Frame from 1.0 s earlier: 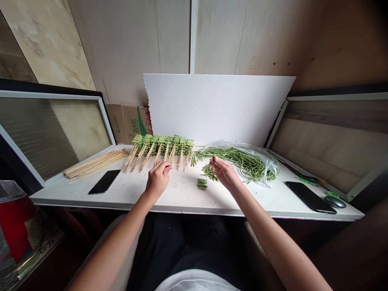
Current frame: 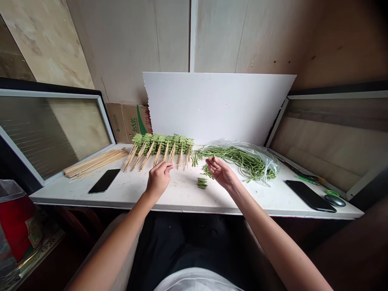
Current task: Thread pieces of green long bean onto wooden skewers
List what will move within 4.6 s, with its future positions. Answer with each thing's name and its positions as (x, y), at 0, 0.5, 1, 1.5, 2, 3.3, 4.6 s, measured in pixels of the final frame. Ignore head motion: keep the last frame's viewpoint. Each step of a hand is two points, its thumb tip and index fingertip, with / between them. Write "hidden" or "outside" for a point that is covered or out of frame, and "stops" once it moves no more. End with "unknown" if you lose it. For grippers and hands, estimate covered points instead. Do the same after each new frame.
green bean piece: (214, 158) (213, 160) (209, 162) (201, 165) (198, 162) hidden hidden
right hand: (215, 158)/(213, 159) (213, 160)/(212, 160) (211, 161)/(210, 162) (201, 166)/(202, 168) (205, 175)/(201, 175) (216, 158)/(213, 159) (215, 158)/(211, 159)

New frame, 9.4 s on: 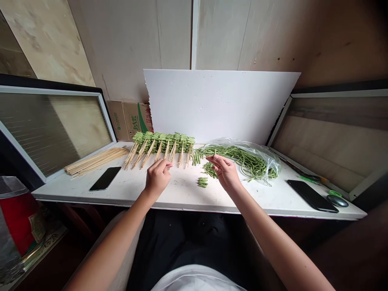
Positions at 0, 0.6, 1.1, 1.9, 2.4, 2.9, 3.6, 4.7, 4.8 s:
green bean piece: (215, 154) (211, 158) (201, 158) (200, 159) hidden hidden hidden hidden hidden
green bean piece: hidden hidden hidden hidden (208, 163) (214, 157) stops
right hand: (215, 156)/(213, 156) (210, 159)/(209, 160) (207, 160)/(203, 160) (206, 176)/(204, 178) (209, 163)/(209, 163) (215, 157)/(212, 156) stops

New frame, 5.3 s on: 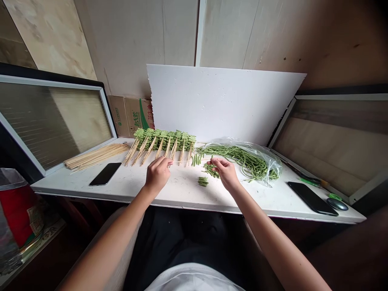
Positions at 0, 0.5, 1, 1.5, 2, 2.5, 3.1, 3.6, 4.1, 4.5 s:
left hand: (162, 165)/(172, 165) (160, 166)/(171, 165) (160, 166)/(171, 165) (161, 166)/(170, 167) (163, 167)/(174, 167) (167, 168)/(176, 168) (170, 170)/(177, 170) stops
right hand: (213, 159)/(211, 161) (211, 160)/(209, 162) (211, 161)/(209, 162) (210, 161)/(210, 162) (210, 161)/(209, 162) (207, 163)/(206, 162) (206, 165)/(207, 162) (207, 162)/(208, 162) (207, 162)/(208, 161) (211, 160)/(206, 160)

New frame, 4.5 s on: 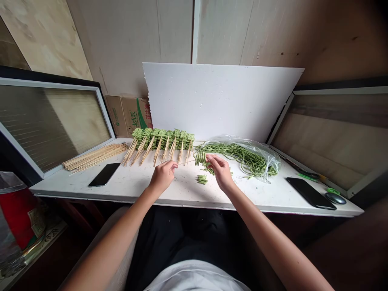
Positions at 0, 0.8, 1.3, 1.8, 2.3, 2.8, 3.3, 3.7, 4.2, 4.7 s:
green bean piece: (206, 157) (202, 160) (218, 150) (215, 152) (214, 151) (212, 151) (214, 153) (213, 154) (213, 153) (208, 157)
right hand: (209, 157)/(205, 158) (204, 160)/(204, 159) (217, 152)/(215, 154) (217, 152)/(213, 154) (215, 153)/(213, 154) (214, 153)/(211, 152) (214, 153)/(213, 154) (214, 154)/(212, 155) (214, 154)/(212, 156) (210, 156)/(209, 159)

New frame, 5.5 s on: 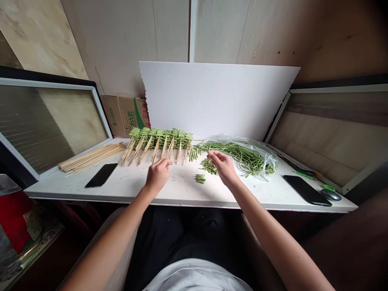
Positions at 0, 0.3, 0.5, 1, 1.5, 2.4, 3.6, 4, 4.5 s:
green bean piece: (209, 153) (223, 153) (226, 160) hidden hidden hidden hidden hidden hidden
green bean piece: hidden hidden hidden hidden hidden (205, 162) (211, 155) stops
right hand: (210, 153)/(208, 154) (223, 151)/(223, 154) (225, 159)/(226, 162) (212, 164)/(211, 165) (201, 174)/(200, 175) (205, 163)/(205, 162) (213, 155)/(210, 155) stops

